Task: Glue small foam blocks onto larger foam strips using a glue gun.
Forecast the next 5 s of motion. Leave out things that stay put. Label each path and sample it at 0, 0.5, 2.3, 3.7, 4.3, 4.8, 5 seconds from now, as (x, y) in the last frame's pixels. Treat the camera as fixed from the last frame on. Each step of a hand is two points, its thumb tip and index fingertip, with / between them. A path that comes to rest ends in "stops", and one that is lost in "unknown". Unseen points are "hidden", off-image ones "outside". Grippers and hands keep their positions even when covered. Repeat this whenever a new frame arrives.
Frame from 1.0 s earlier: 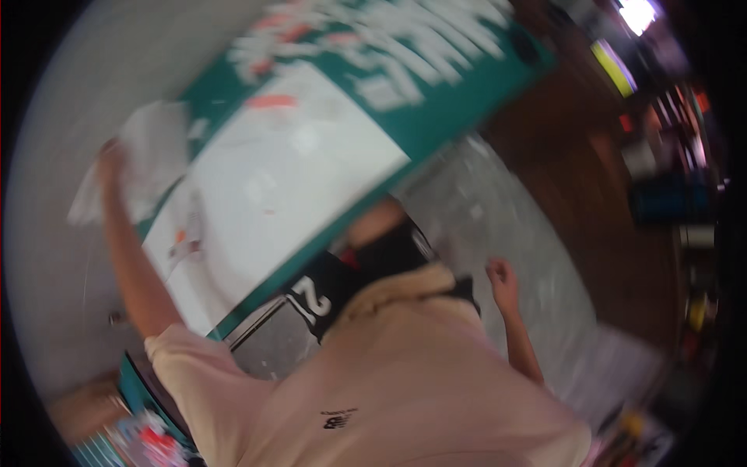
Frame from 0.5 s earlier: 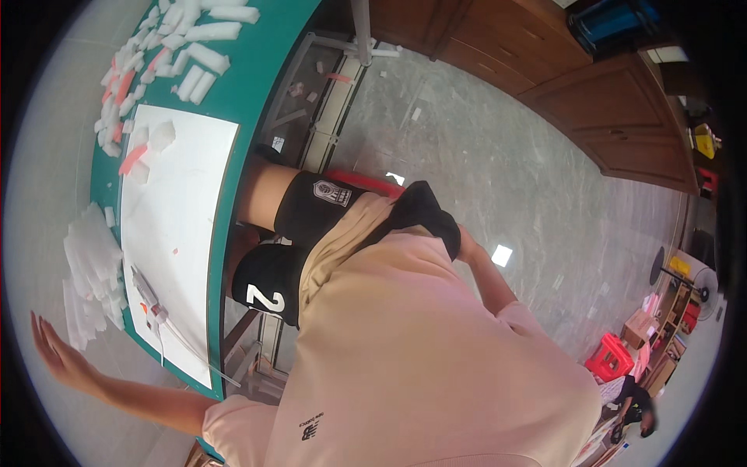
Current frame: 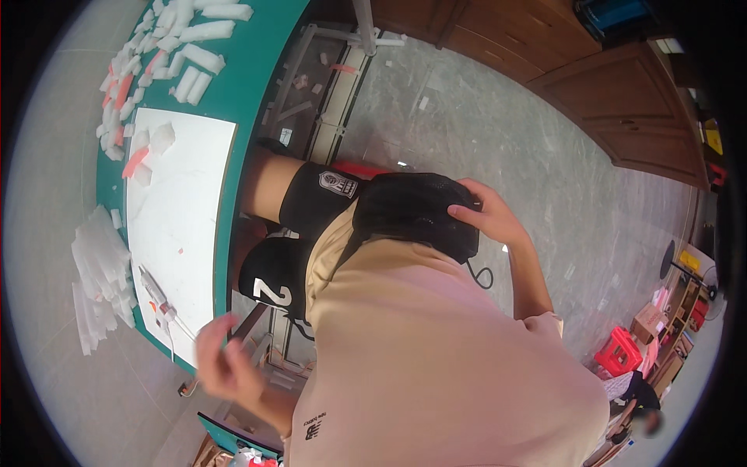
left hand: (230, 340)/(223, 322) (391, 218)/(381, 179) (350, 221)/(349, 191) (215, 286)/(209, 280) stops
right hand: (452, 212)/(447, 192) (462, 240)/(446, 195) (455, 207)/(448, 206) outside outside outside (240, 4)/outside

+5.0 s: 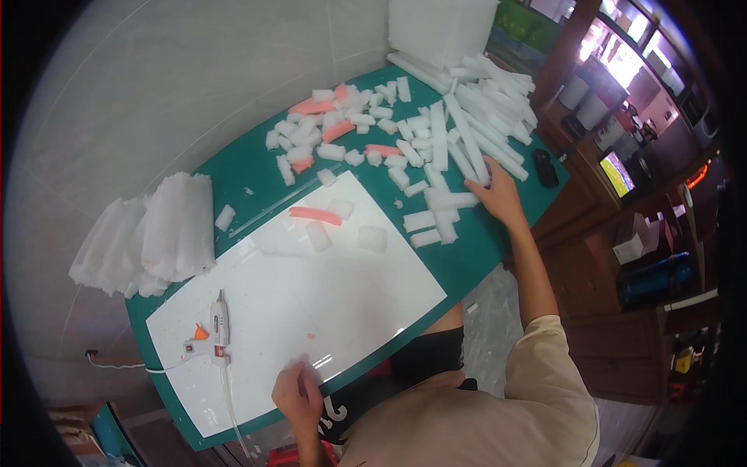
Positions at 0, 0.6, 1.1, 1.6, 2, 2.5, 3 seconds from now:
long white foam strip: (467, 139) (487, 136) (456, 141) (359, 250) (306, 320) (394, 183) (378, 198)
shorter white foam strip: (462, 163) (509, 119) (487, 134) (394, 230) (458, 208) (514, 181) (451, 122)
left hand: (301, 373)/(299, 366) (299, 373)/(300, 367) (299, 370)/(298, 363) (387, 324)/(355, 284) (341, 352)/(313, 325) (399, 283)/(374, 248) (336, 347)/(332, 330)
right hand: (470, 181)/(484, 157) (506, 161)/(500, 153) (498, 193)/(485, 177) (431, 301)/(413, 265) (461, 279)/(461, 246) (516, 230)/(519, 205) (475, 149)/(480, 129)

